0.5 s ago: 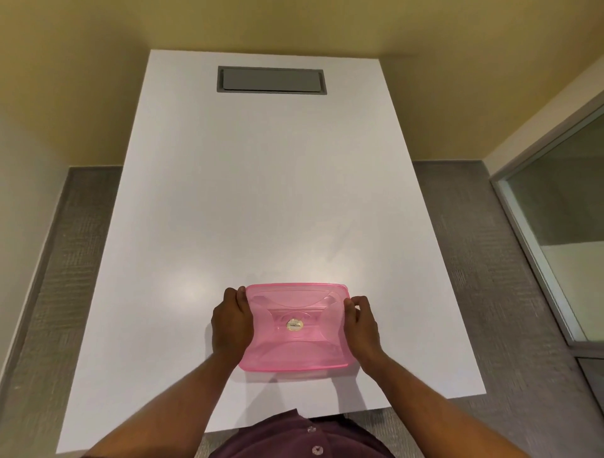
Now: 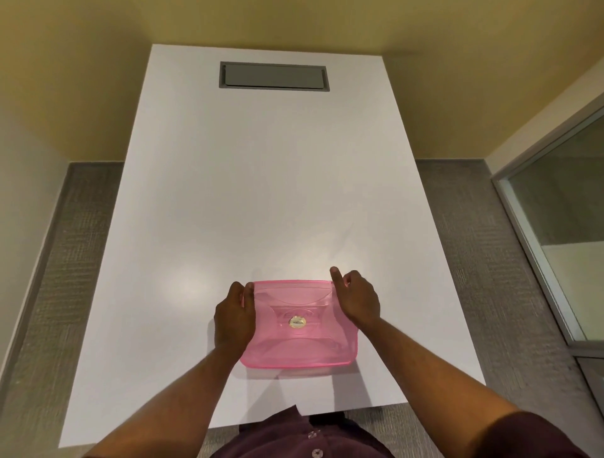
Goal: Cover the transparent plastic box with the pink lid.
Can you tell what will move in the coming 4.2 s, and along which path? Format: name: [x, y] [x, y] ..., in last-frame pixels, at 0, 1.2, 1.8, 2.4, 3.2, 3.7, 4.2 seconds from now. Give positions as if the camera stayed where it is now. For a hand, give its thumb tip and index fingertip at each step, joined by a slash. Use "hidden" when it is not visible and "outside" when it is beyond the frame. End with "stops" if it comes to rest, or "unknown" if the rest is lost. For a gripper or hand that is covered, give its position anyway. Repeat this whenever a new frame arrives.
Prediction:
pink plastic lid: [298, 323] [297, 323] [298, 322] [297, 324] [299, 300] [289, 200] [284, 169]
transparent plastic box: [298, 331] [298, 331] [298, 331] [298, 331] [299, 308] [289, 211] [285, 180]
left hand: [247, 284]/[242, 304] [247, 284]/[242, 305] [246, 284]/[241, 306] [238, 309]/[242, 328] [240, 283]/[246, 284] [235, 181]/[240, 192] [238, 150]/[241, 162]
right hand: [335, 269]/[343, 288] [281, 264]/[296, 283] [335, 292]/[353, 287] [341, 298]/[355, 311] [345, 272]/[339, 282] [329, 183]/[329, 192] [322, 153]/[321, 161]

